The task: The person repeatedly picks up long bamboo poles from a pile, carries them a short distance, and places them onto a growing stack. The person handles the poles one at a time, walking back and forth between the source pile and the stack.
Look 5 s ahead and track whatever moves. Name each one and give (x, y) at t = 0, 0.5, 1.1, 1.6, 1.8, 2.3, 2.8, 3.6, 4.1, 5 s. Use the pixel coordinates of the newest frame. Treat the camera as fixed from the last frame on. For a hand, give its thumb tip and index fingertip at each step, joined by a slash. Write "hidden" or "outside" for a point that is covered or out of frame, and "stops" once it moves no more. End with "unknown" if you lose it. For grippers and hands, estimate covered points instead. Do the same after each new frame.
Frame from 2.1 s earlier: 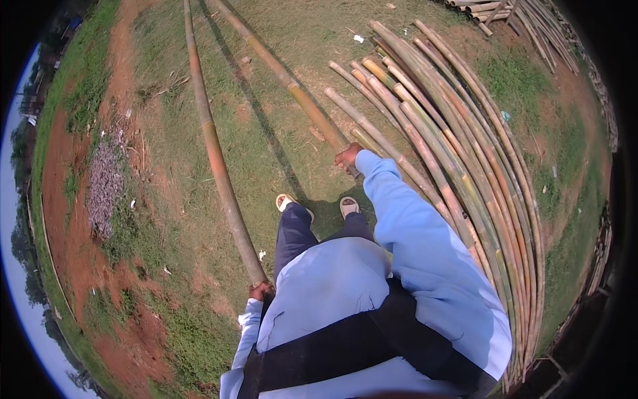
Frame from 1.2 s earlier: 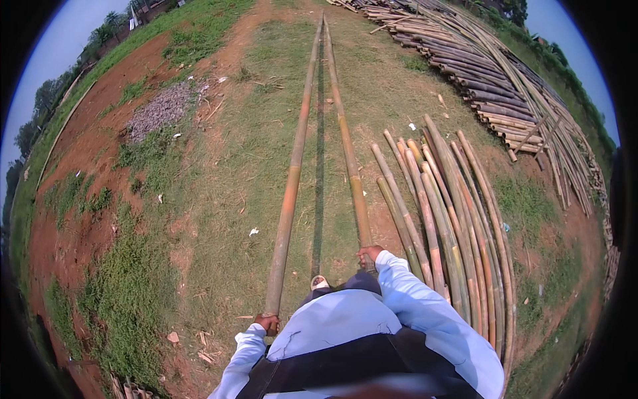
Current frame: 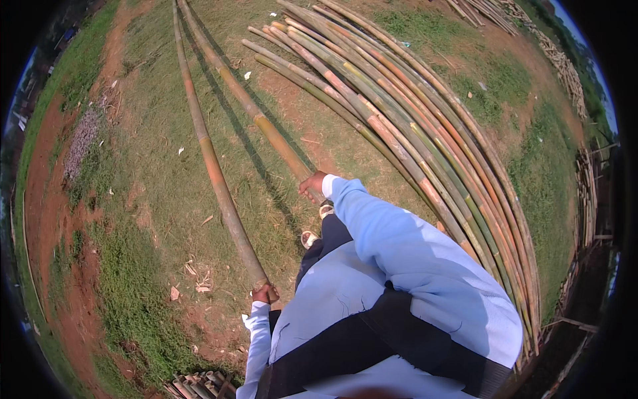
grey-green bamboo pole with an orange band: (205, 145) (238, 125) (292, 228) (317, 301) (339, 310) (411, 358) (445, 372) (465, 375) (466, 385) outside
orange-brown bamboo pole: (244, 100) (338, 137) (373, 201) (393, 258) (415, 287) (456, 284) (481, 324) (514, 330) (509, 359) (515, 382)
left hand: (270, 283)/(270, 283) (268, 270)/(268, 272) (339, 329)/(340, 327) (367, 372)/(366, 371) (385, 374)/(383, 373) (423, 387)/(417, 386) (446, 384)/(444, 383) (462, 393)/(459, 394) outside/(464, 398) outside
right hand: (302, 192)/(305, 192) (398, 258)/(400, 257) (433, 312)/(436, 306) (430, 313)/(432, 312) (439, 316)/(441, 315) (481, 327)/(480, 326) (490, 345)/(490, 344) (511, 340)/(511, 340) (506, 364)/(507, 363) (502, 389)/(502, 388)

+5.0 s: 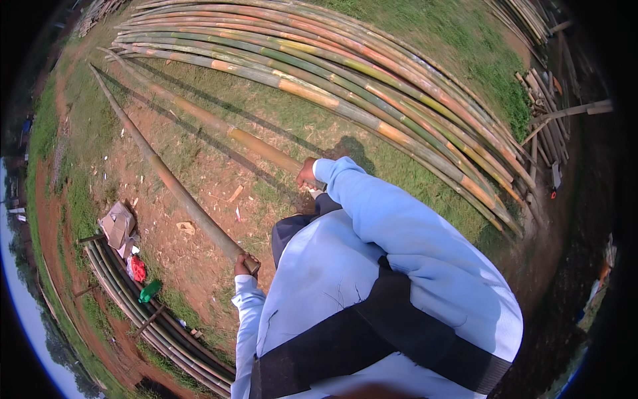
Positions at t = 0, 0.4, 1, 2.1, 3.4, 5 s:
grey-green bamboo pole with an orange band: (152, 157) (168, 185) (236, 200) (384, 235) (504, 211) (462, 169)
orange-brown bamboo pole: (194, 111) (222, 114) (344, 118) (483, 194) (464, 149) (216, 54)
left hand: (246, 255)/(248, 254) (276, 266)/(278, 265) (346, 274)/(346, 274) (419, 286)/(419, 287) (506, 245)/(504, 245) (487, 295)/(480, 299)
right hand: (297, 186)/(302, 184) (383, 196)/(388, 189) (458, 186)/(460, 184) (522, 256)/(520, 252) (529, 223)/(530, 215) (529, 221)/(528, 212)

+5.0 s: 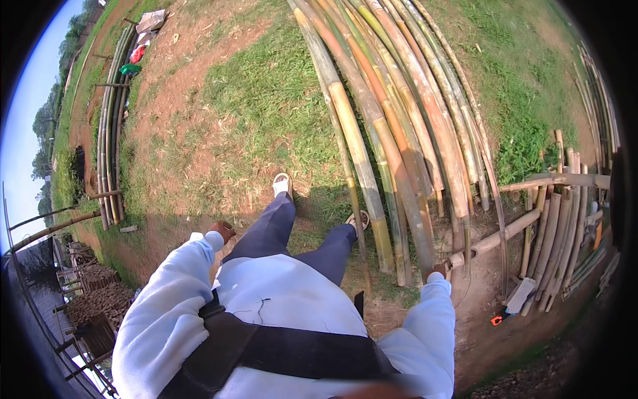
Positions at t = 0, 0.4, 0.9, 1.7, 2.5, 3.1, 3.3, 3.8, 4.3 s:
grey-green bamboo pole with an orange band: (364, 95) (329, 88) outside stops
left hand: (237, 233)/(231, 229) (243, 220)/(241, 215) (220, 191)/(219, 190) (202, 111)/(204, 114) (179, 52)/(184, 48) (196, 10)/(197, 13) (200, 2)/(202, 4) outside outside
right hand: (424, 273)/(435, 265) (395, 244)/(416, 248) (356, 217)/(367, 217) (327, 63)/(327, 66) outside/(264, 4) outside outside outside outside

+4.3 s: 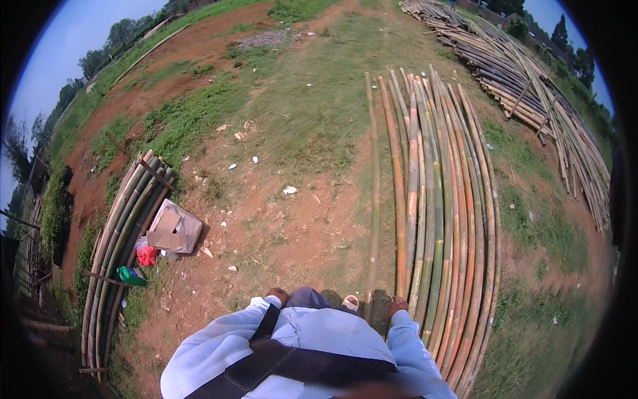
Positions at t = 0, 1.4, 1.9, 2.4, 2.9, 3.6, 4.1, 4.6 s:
grey-green bamboo pole with an orange band: (375, 234) (375, 234) (375, 234) (375, 234) (380, 240) (365, 250) (367, 243) (373, 235)
orange-brown bamboo pole: (402, 234) (402, 234) (385, 208) (409, 200) (487, 245) stops
left hand: (289, 296)/(286, 297) (376, 170)/(373, 171) (389, 177)/(378, 176) (414, 169)/(406, 170) (376, 193)/(384, 194) (365, 193)/(375, 198) (366, 195)/(377, 199) (371, 159)/(380, 164)
right hand: (392, 301)/(393, 295) (404, 237)/(394, 244) (396, 238)/(387, 243) (421, 232)/(418, 234) (386, 264)/(377, 274) (369, 262)/(358, 261) (371, 258)/(360, 261) (376, 246)/(378, 240)

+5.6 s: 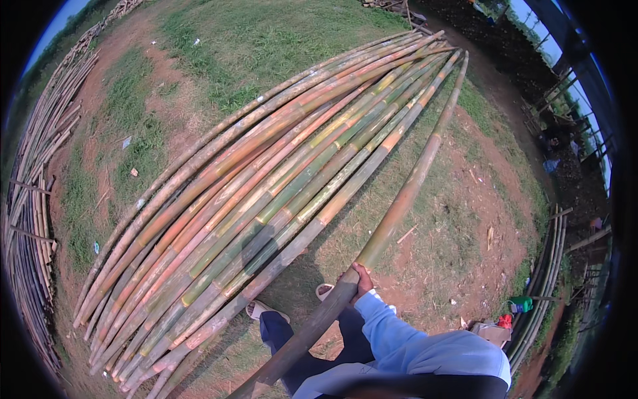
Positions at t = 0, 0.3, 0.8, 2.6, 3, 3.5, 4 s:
grey-green bamboo pole with an orange band: (354, 274) (317, 279) (230, 282) hidden hidden hidden hidden
left hand: outside outside (168, 352)/(161, 340) outside outside outside outside
right hand: (358, 264)/(351, 270) (321, 253)/(317, 258) (293, 219)/(300, 220) (201, 374)/(205, 372) (181, 398)/(178, 392) outside outside

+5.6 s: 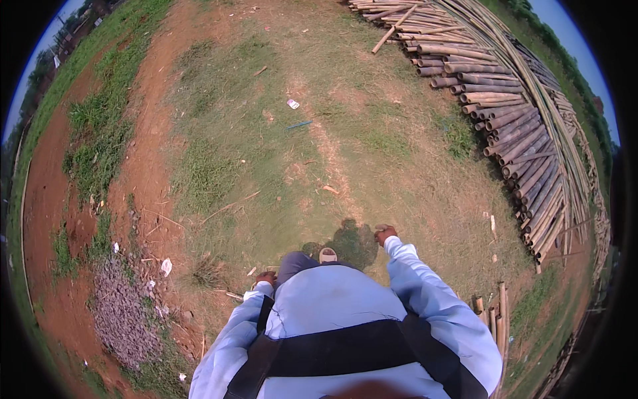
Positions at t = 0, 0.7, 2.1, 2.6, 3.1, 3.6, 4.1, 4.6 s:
left hand: (264, 269)/(271, 269) (235, 149)/(239, 150) (253, 28)/(253, 30) (254, 24)/(255, 26) (253, 4)/(253, 5) (246, 1)/(247, 2) outside outside
right hand: (373, 236)/(375, 233) (348, 176)/(349, 177) (309, 47)/(312, 49) outside (300, 8)/(302, 9) outside outside outside

